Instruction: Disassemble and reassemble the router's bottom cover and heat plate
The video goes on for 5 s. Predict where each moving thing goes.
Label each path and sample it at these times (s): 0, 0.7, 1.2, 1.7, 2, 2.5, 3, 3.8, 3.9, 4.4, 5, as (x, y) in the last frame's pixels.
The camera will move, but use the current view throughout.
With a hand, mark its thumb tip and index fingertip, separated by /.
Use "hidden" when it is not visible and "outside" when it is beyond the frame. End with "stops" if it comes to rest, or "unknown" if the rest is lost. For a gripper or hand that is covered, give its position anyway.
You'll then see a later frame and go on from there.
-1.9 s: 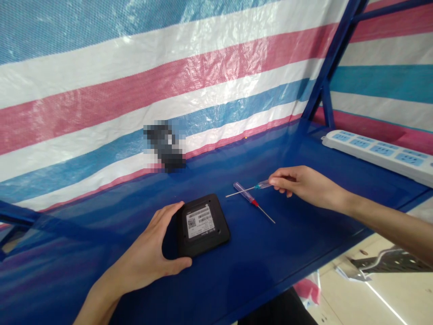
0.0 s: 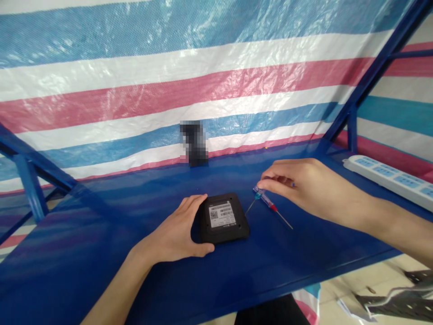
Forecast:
clear screwdriver with teal collar: (258, 196) (260, 197) (253, 196) (262, 196) (265, 198) (269, 200) (263, 198) (272, 203) (270, 203) (264, 200) (268, 201)
right hand: (255, 183)/(261, 189) (261, 183)/(266, 191) (251, 185)/(257, 188) (267, 180)/(275, 193) (271, 184)/(277, 194) (276, 188)/(282, 199) (268, 185)/(274, 194) (280, 193)/(286, 205) (280, 192)/(285, 203) (273, 187)/(275, 194) (275, 187)/(281, 199)

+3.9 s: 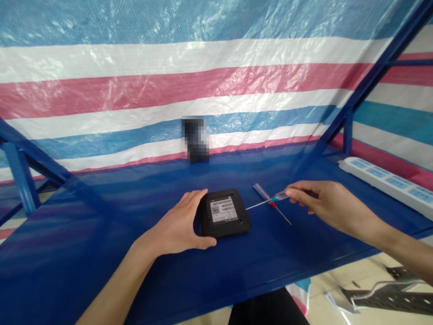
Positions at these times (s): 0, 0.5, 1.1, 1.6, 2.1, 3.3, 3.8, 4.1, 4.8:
black router bottom cover with label and heat plate: (225, 213) (225, 212) (225, 212) (226, 213) (225, 213) (224, 210) (225, 211) (226, 206) (241, 185)
black router body with green circuit board: hidden hidden hidden hidden hidden hidden hidden (227, 232) (223, 216)
clear screwdriver with teal collar: (272, 200) (267, 195) (271, 197) (267, 197) (263, 196) (267, 186) stops
right hand: (282, 189)/(285, 200) (276, 183)/(277, 191) (278, 184)/(282, 196) (276, 184)/(277, 193) (272, 183)/(274, 191) (246, 238)/(228, 186) (245, 233)/(229, 185) (245, 226)/(235, 180) (253, 205)/(254, 165)

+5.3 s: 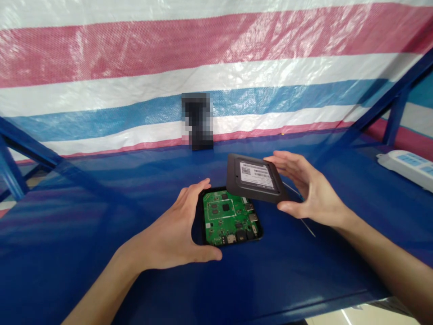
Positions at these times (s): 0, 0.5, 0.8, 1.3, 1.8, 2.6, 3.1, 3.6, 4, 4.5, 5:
black router bottom cover with label and heat plate: (258, 178) (261, 178) (263, 175) (264, 176) (265, 175) (250, 165) (244, 189) (254, 174) (270, 170) (292, 180) (276, 190)
black router body with green circuit board: (230, 218) (229, 222) (229, 227) (230, 233) (229, 231) (228, 222) (236, 225) (236, 225) (236, 225) (242, 212) (178, 218)
left hand: (222, 250)/(210, 180) (220, 251)/(220, 189) (212, 248)/(219, 193) (211, 253)/(217, 194) (213, 253)/(216, 193) (222, 246)/(216, 181) (231, 224)/(237, 156) (247, 205)/(244, 137) (272, 207)/(253, 133) (255, 251)/(239, 170) (186, 247)/(188, 175)
right hand: (272, 206)/(275, 155) (275, 205)/(278, 154) (276, 203)/(281, 151) (274, 206)/(282, 151) (277, 207)/(286, 149) (265, 198)/(270, 139) (261, 223)/(262, 154) (278, 212)/(273, 141) (308, 209)/(278, 135) (311, 204)/(298, 146) (291, 219)/(282, 154)

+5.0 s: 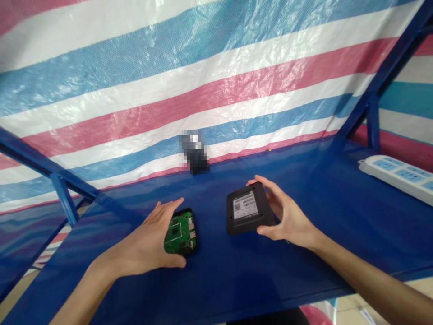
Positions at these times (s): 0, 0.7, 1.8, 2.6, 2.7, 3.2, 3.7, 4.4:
black router bottom cover with label and heat plate: (248, 208) (254, 208) (228, 210) (256, 276) (260, 275) (249, 243) (230, 238) (233, 248)
black router body with green circuit board: (179, 234) (169, 236) stops
left hand: (186, 256)/(186, 199) (259, 242)/(257, 173) (219, 237)/(213, 183) (246, 314)/(230, 248) (256, 308)/(230, 250) (250, 266)/(222, 234) (225, 267)/(206, 224) (224, 285)/(208, 230)
right hand: (254, 229)/(254, 177) (256, 237)/(255, 179) (242, 237)/(230, 183) (290, 317)/(246, 232) (293, 318)/(248, 232) (271, 263)/(236, 209) (246, 263)/(225, 205) (244, 284)/(229, 216)

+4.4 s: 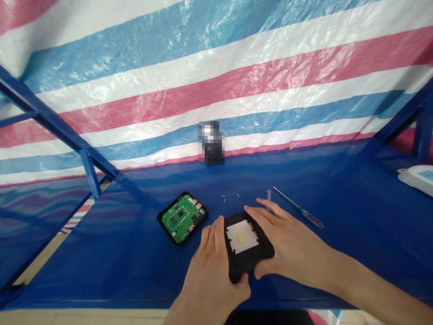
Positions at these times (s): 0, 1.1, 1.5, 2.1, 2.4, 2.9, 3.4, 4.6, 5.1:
black router bottom cover with label and heat plate: (245, 241) (248, 249) (248, 249) (248, 249) (248, 244) stops
clear screwdriver with red collar: (269, 195) (271, 198) (262, 207) (258, 213) (259, 213) (261, 211) (260, 212) (260, 211) (256, 207)
right hand: (256, 277)/(243, 210) (264, 177)/(262, 173) (263, 191)/(261, 175) (257, 203)/(250, 190) (260, 205)/(250, 193) (259, 204)/(253, 191) (258, 204)/(252, 192) (253, 210)/(251, 196) (254, 209)/(247, 197)

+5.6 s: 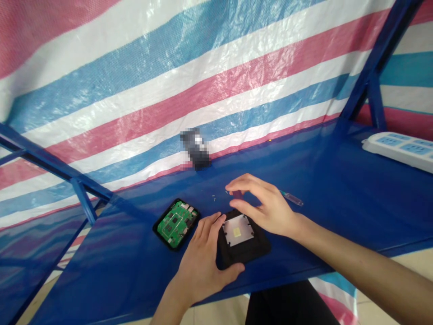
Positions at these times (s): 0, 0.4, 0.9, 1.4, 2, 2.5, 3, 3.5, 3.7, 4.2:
left hand: (232, 260)/(227, 218) (233, 262)/(227, 220) (232, 261)/(227, 221) (236, 264)/(228, 221) (237, 264)/(229, 221) (239, 265)/(229, 220) (238, 264)/(229, 220) (239, 266)/(232, 222) (239, 266)/(234, 226) (231, 257)/(230, 223)
right hand: (232, 200)/(226, 193) (232, 201)/(228, 192) (232, 200)/(227, 190) (238, 194)/(227, 185) (233, 199)/(226, 188) (235, 195)/(229, 183) (239, 188)/(228, 173) (235, 196)/(227, 183) (234, 196)/(223, 184) (234, 192)/(224, 177)

